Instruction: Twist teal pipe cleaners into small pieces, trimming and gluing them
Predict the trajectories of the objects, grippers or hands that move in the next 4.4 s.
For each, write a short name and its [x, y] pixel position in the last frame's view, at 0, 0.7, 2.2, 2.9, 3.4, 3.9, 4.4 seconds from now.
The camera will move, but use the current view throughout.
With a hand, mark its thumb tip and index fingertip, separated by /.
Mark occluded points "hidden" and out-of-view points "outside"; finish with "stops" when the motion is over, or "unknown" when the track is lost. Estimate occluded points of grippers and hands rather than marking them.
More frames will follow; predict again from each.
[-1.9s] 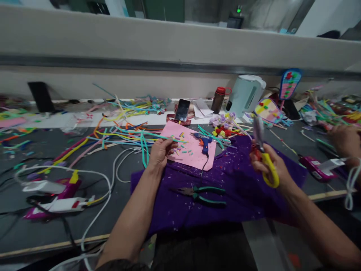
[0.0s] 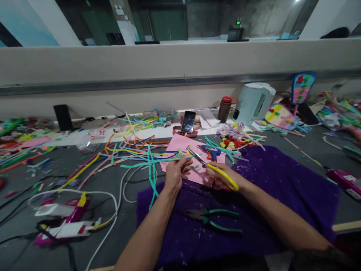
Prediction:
scissors with yellow and red handles: [213, 169] [214, 169] [218, 172] [215, 172] [219, 176] [215, 174] [216, 174]
teal pipe cleaner: [155, 162] [157, 160] [159, 160] [160, 160] [162, 160] stops
right hand: [206, 170]/[208, 173] [206, 164]/[209, 171] [210, 167]/[214, 178] [206, 169]/[210, 176] stops

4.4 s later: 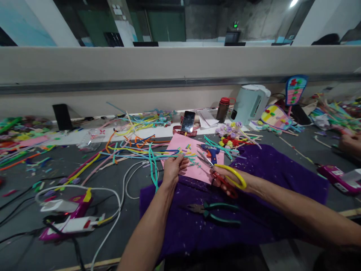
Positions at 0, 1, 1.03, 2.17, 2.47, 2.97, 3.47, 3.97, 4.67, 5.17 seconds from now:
scissors with yellow and red handles: [216, 170] [218, 171] [219, 170] [222, 174] [216, 175] [217, 171] [222, 177] [214, 175] [224, 176] [217, 175]
teal pipe cleaner: [165, 157] [171, 158] [172, 158] [174, 158] [179, 159] [178, 159] [179, 158] [183, 160] [183, 158] [182, 156]
left hand: [185, 154]/[186, 159] [188, 156]/[190, 161] [188, 156]/[189, 161] [187, 156]/[189, 159] [193, 158]/[195, 161] [188, 156]/[190, 161] [188, 156]/[189, 159] [193, 158]/[194, 162] [189, 156]/[189, 159] [188, 155]/[187, 157]

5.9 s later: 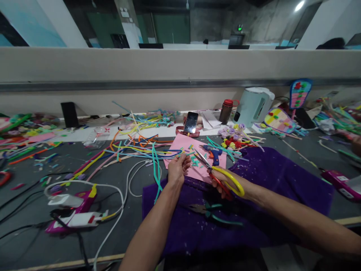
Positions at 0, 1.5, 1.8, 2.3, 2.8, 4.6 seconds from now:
scissors with yellow and red handles: [218, 176] [218, 173] [218, 174] [222, 171] [226, 178] [263, 192]
teal pipe cleaner: [184, 155] [190, 157] [192, 158] [194, 160] [193, 158] hidden
left hand: [186, 154]/[186, 156] [195, 158]/[194, 161] [196, 158]/[196, 164] [196, 162]/[194, 164] [195, 159]/[194, 162] [192, 159]/[191, 155]
right hand: [212, 172]/[213, 178] [209, 174]/[212, 174] [209, 174]/[212, 173] [214, 170]/[217, 175] [218, 175]/[218, 181] [258, 171]/[248, 165]

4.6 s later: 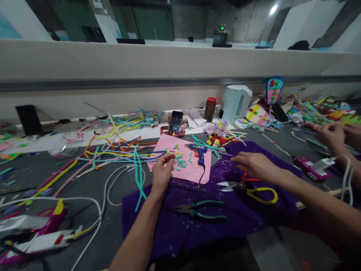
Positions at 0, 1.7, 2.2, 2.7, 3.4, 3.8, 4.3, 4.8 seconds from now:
long teal pipe cleaner: [206, 146] [176, 158] [179, 185] [183, 189] [181, 202] [179, 200] stops
short teal pipe cleaner: hidden [191, 143] [194, 156] [200, 151] [210, 143] stops
left hand: [175, 161]/[175, 156] [169, 158]/[170, 159] [171, 158]/[171, 163] [175, 161]/[176, 163] [188, 169]/[187, 174] [185, 166]/[184, 170] stops
right hand: [238, 166]/[230, 161] [184, 161]/[181, 161] [200, 152]/[197, 152] unknown

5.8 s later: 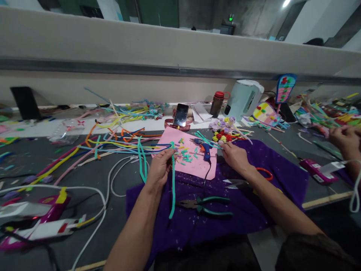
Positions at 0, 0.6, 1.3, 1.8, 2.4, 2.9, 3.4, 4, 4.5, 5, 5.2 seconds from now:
long teal pipe cleaner: [174, 183] [177, 185] [177, 187] [178, 186] [187, 188] [203, 183] [205, 186] [202, 187] [158, 172] [160, 171] [155, 171]
dark blue pipe cleaner: [141, 147] [141, 147] [141, 147] [141, 147] [141, 147] [141, 147] [141, 147] [141, 147] [141, 147] [141, 148] [144, 154]
left hand: [176, 151]/[176, 153] [180, 152]/[179, 154] [182, 153]/[181, 158] [182, 154]/[183, 156] [185, 156]/[185, 158] [188, 158]/[186, 159] [186, 157]/[185, 158] [185, 157]/[184, 160] [139, 148]/[140, 150] [139, 149]/[140, 150] [136, 149]/[138, 150]
right hand: [225, 150]/[221, 145] [215, 152]/[211, 150] [210, 154]/[209, 155] [207, 153]/[210, 155] [203, 153]/[204, 158] [189, 163]/[194, 167] [191, 167]/[193, 172] [191, 171]/[195, 176] [161, 148]/[164, 144] [153, 148]/[156, 149] [152, 157]/[155, 159]

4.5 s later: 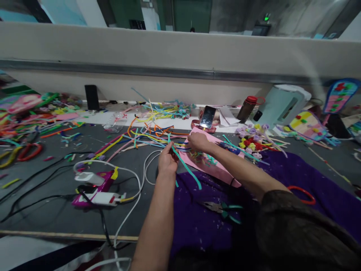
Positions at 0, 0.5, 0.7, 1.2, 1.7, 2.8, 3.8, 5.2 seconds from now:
long teal pipe cleaner: [187, 167] [188, 166] [184, 165] [179, 179] [170, 185] [174, 168] [187, 180] [187, 143]
dark blue pipe cleaner: [169, 140] [172, 142] [174, 148] [177, 167] [172, 169] [175, 163] [191, 162] [212, 145]
left hand: [173, 142]/[173, 144] [173, 143]/[173, 144] [170, 142]/[171, 143] [176, 150]/[177, 151] [166, 151]/[166, 152] [173, 148]/[173, 149] [194, 149]/[194, 151] [187, 145]/[187, 143]
right hand: [189, 145]/[191, 141] [182, 144]/[184, 145] [181, 152]/[183, 155] [195, 154]/[194, 152] [180, 144]/[180, 144] [206, 136]/[207, 135] [197, 154]/[197, 159] [240, 133]/[240, 135]

